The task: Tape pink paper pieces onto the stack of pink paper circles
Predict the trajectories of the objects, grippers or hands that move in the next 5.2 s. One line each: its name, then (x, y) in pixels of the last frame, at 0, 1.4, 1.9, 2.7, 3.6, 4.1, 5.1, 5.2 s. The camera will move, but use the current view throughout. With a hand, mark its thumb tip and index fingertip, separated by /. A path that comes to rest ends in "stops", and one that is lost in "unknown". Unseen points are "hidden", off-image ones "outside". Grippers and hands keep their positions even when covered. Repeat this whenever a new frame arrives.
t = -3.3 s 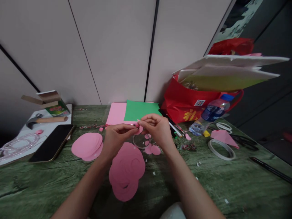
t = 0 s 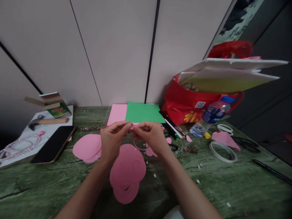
left hand: (132, 124)/(131, 122) (133, 128)/(134, 125) (132, 129)/(135, 127) (132, 130)/(131, 125) (133, 128)/(130, 124) (132, 129)/(130, 125) (132, 131)/(134, 127) (132, 131)/(134, 127)

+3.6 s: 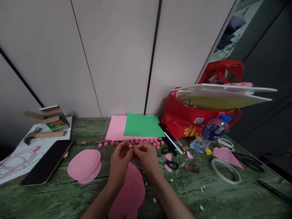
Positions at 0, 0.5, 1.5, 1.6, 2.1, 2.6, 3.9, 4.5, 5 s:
rolled pink paper rose: (131, 147) (131, 147) (133, 147) (132, 147) (134, 148) (132, 146) (127, 152) (122, 148) (122, 148)
thin roll of tape: (140, 160) (140, 160) (140, 160) (140, 160) (140, 160) (140, 160) (136, 154) (131, 150) (130, 149)
left hand: (134, 147)/(130, 142) (132, 148)/(130, 143) (132, 150)/(134, 145) (132, 150)/(134, 145) (133, 150)/(136, 145) (133, 149)/(134, 144) (132, 150)/(135, 147) (126, 145)/(127, 141) (126, 145)/(126, 142)
right hand: (132, 148)/(133, 150) (133, 150)/(131, 152) (134, 149)/(132, 149) (135, 149)/(131, 148) (135, 149)/(132, 149) (136, 148)/(133, 147) (142, 155)/(139, 153) (170, 158)/(163, 152) (169, 156)/(163, 153)

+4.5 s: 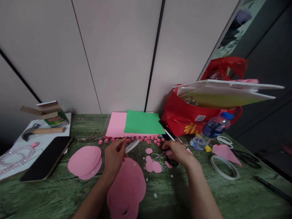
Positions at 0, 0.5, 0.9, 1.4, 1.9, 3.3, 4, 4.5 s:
thin roll of tape: (132, 146) (131, 146) (131, 146) (127, 143) (123, 139) (129, 154) (128, 160) (128, 160)
small black-handled scissors: (167, 157) (167, 155) (167, 152) (160, 129) (144, 151) hidden (160, 167) (160, 167)
left hand: (127, 142)/(128, 138) (127, 141)/(127, 138) (126, 141)/(126, 138) (122, 138)/(121, 135) (116, 136)/(115, 133) (125, 146)/(129, 146) (126, 149)/(129, 150) (127, 148)/(130, 148)
right hand: (171, 154)/(163, 149) (169, 153)/(164, 150) (171, 153)/(165, 149) (163, 131)/(159, 127) (137, 156)/(136, 139) unknown

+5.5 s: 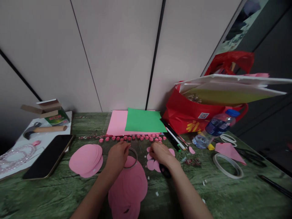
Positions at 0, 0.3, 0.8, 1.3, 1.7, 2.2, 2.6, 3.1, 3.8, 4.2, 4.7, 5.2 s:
small pink paper circle: (149, 149) (149, 149) (149, 149) (149, 149) (142, 139) (138, 140) (138, 140) (137, 141) (136, 139) (137, 139) (137, 141) (136, 142)
left hand: (128, 147)/(131, 146) (128, 147)/(131, 146) (128, 147)/(131, 146) (128, 146)/(132, 145) (132, 140)/(134, 136) (134, 143)/(137, 139) (134, 142)/(136, 138) (134, 144)/(137, 139) (133, 142)/(134, 137) (132, 143)/(134, 137) (134, 145)/(139, 140) (132, 147)/(139, 142)
right hand: (153, 153)/(152, 155) (155, 155)/(149, 153) (154, 155)/(149, 154) (153, 152)/(151, 153) (144, 139)/(144, 141) (139, 140)/(138, 142) (140, 140)/(139, 141) (138, 141)/(139, 142) (139, 139)/(137, 139) (139, 139)/(136, 140) (139, 140)/(134, 140) (138, 142)/(133, 141)

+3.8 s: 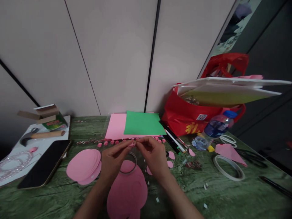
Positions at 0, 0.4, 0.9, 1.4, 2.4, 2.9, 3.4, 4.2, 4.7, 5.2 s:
left hand: (131, 146)/(132, 141) (131, 148)/(132, 142) (133, 150)/(138, 144) (131, 152)/(138, 147) (133, 153)/(139, 147) (133, 152)/(138, 146) (132, 152)/(138, 146) (134, 152)/(140, 146) (134, 151)/(137, 145) (130, 145)/(131, 139)
right hand: (137, 143)/(136, 143) (137, 144)/(135, 144) (138, 145)/(132, 145) (137, 147)/(131, 145) (139, 148)/(133, 146) (140, 147)/(133, 146) (140, 148)/(133, 146) (140, 149)/(133, 147) (141, 148)/(135, 149) (148, 145)/(147, 146)

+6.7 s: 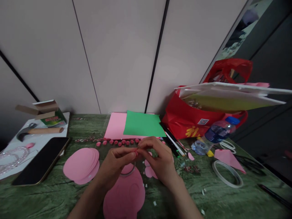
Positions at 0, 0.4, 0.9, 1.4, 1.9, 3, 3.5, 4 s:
rolled pink paper rose: (136, 153) (134, 152) (135, 152) (130, 153) (132, 152) (165, 146) stops
left hand: (137, 154)/(140, 150) (136, 152)/(138, 144) (136, 152)/(137, 149) (134, 153)/(134, 148) (135, 151)/(136, 149) (123, 155)/(125, 149) (119, 156)/(120, 154) unknown
right hand: (141, 150)/(139, 148) (136, 156)/(134, 152) (135, 155)/(133, 152) (134, 156)/(127, 151) (134, 155)/(128, 148) (166, 148)/(163, 146) (165, 147)/(163, 144) (143, 161)/(137, 159)

